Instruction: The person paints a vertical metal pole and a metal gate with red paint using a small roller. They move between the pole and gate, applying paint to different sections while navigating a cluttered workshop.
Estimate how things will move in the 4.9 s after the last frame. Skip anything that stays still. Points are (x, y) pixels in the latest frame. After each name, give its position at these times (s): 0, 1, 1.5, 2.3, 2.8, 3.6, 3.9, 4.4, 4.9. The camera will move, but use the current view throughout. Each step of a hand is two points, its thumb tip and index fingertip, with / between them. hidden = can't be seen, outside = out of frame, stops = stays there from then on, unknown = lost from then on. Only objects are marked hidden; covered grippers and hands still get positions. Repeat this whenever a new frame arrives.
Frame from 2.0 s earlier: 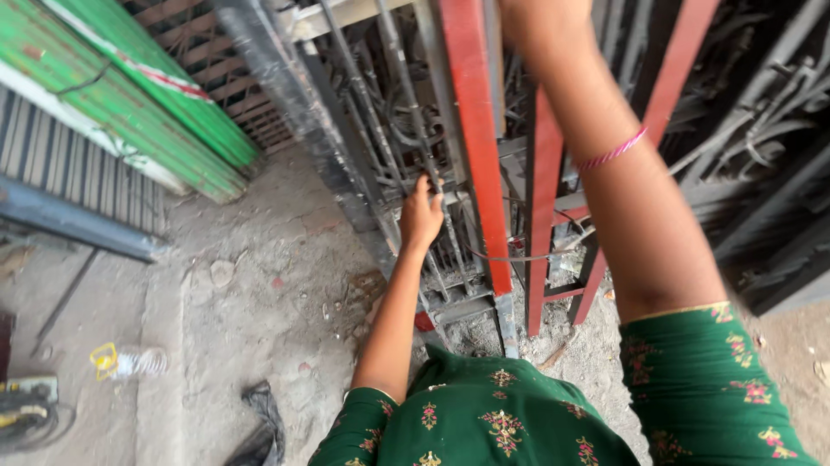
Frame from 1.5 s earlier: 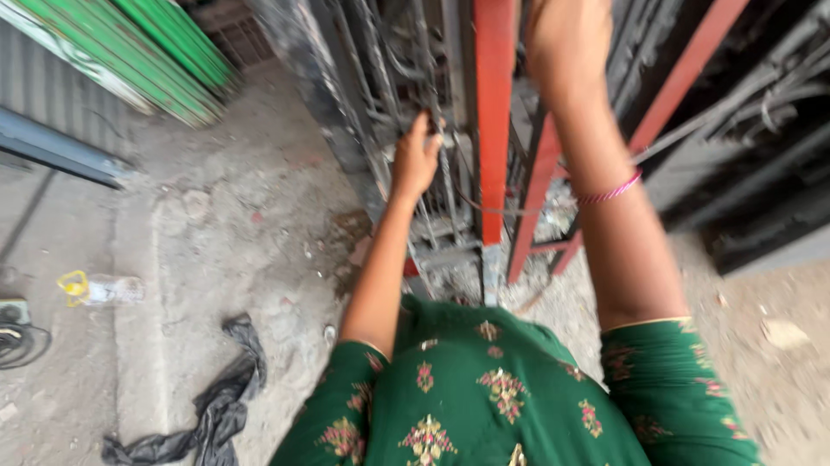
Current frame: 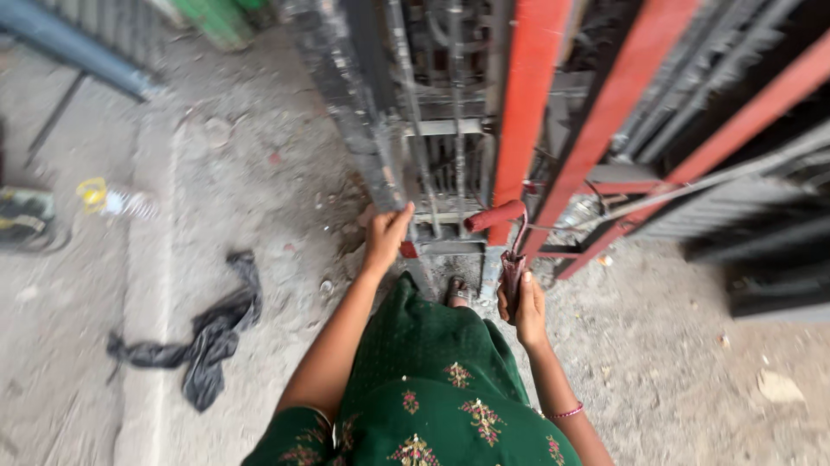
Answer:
small red paint roller: (514, 252) outside outside outside outside outside outside outside outside
left hand: (411, 208)/(403, 236) outside outside outside outside outside outside outside outside
right hand: (529, 273)/(503, 282) outside outside outside outside outside outside outside outside

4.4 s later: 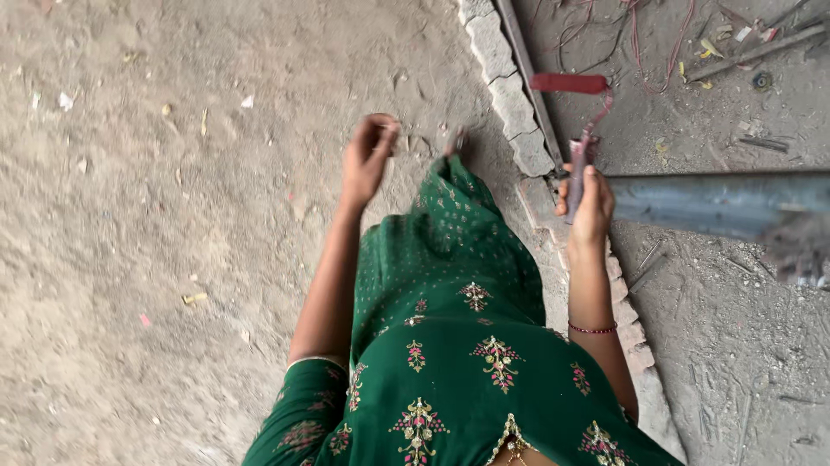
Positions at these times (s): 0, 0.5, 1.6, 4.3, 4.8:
small red paint roller: (581, 141) outside outside hidden hidden
left hand: (392, 131)/(393, 125) outside outside outside outside
right hand: (592, 170)/(571, 168) outside outside unknown

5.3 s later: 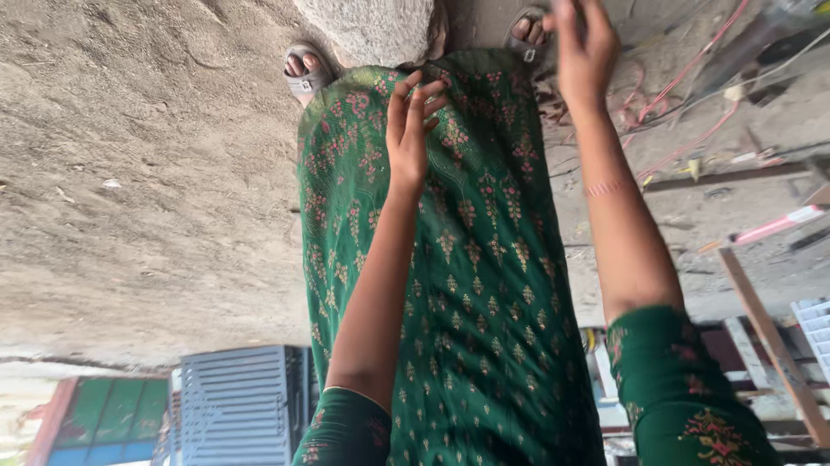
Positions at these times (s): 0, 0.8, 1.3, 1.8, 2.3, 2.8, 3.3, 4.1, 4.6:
small red paint roller: hidden outside hidden outside outside outside outside (299, 460) (296, 456)
left hand: (416, 92)/(416, 72) (136, 327)/(132, 300) (105, 462)/(73, 457) (200, 443)/(196, 436) outside (328, 465)/(329, 462) (329, 455)/(327, 451) (379, 448)/(381, 444) (364, 457)/(364, 453)

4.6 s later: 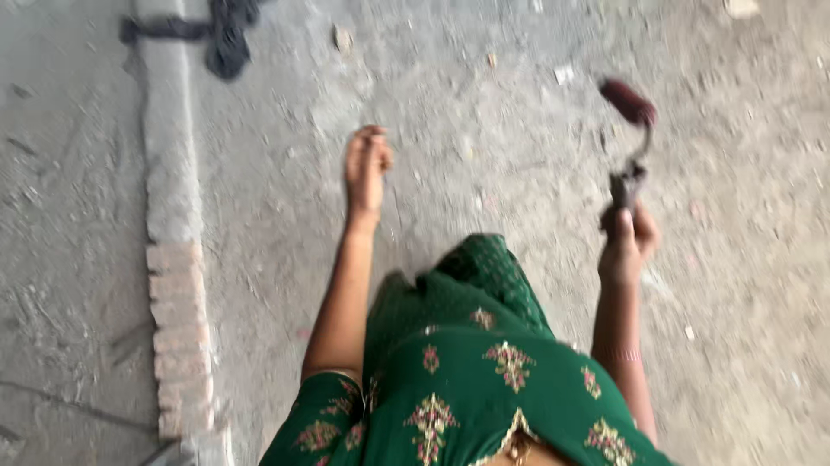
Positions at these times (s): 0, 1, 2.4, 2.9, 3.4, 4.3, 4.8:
small red paint roller: (630, 172) outside outside outside outside outside outside
left hand: (376, 138)/(383, 129) outside outside outside outside outside outside
right hand: (624, 217)/(613, 218) outside outside outside outside outside outside

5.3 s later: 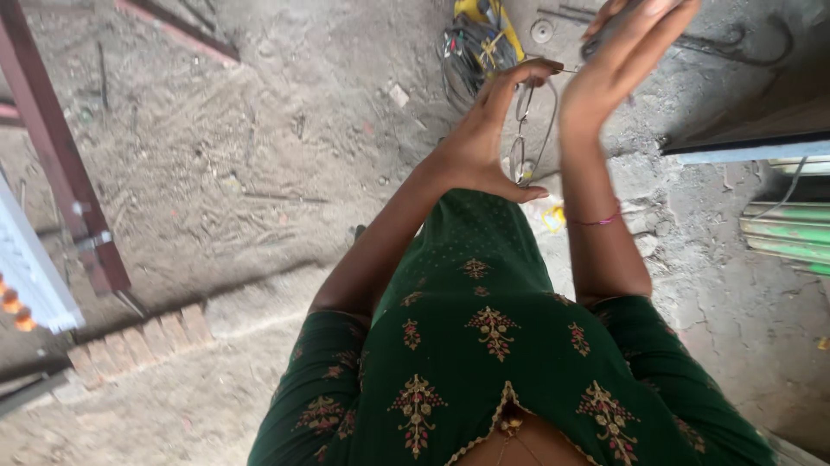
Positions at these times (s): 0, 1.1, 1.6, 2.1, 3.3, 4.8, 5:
small red paint roller: (625, 19) outside outside outside (612, 58) (365, 379) (362, 417)
thin-framed eyeglasses: (524, 127) outside outside hidden hidden hidden hidden
left hand: (543, 187)/(544, 67) outside outside outside outside (542, 179)/(588, 204) (544, 216)/(584, 236)
right hand: (652, 13)/outside outside outside outside (647, 60)/(649, 59) (363, 347)/(382, 352) (356, 397)/(375, 390)

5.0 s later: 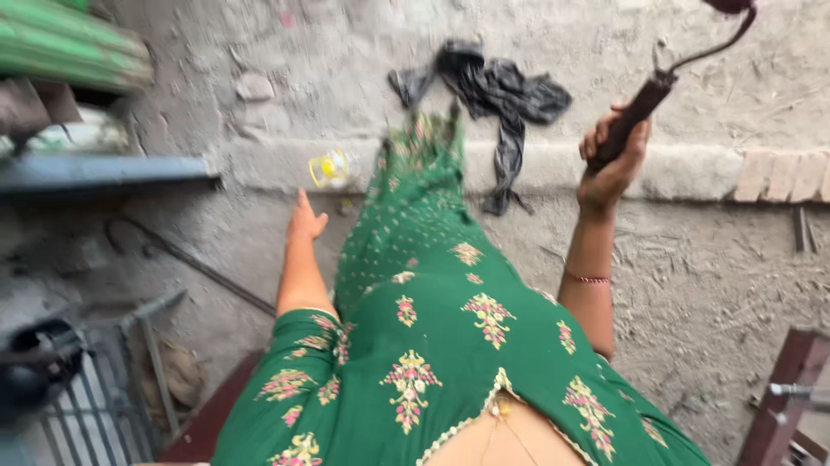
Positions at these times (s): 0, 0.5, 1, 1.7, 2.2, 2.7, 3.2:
small red paint roller: (661, 80) outside outside outside outside outside hidden
left hand: (337, 202)/(301, 166) (352, 11)/outside outside outside outside outside outside
right hand: (652, 117)/(620, 104) outside outside outside outside outside unknown

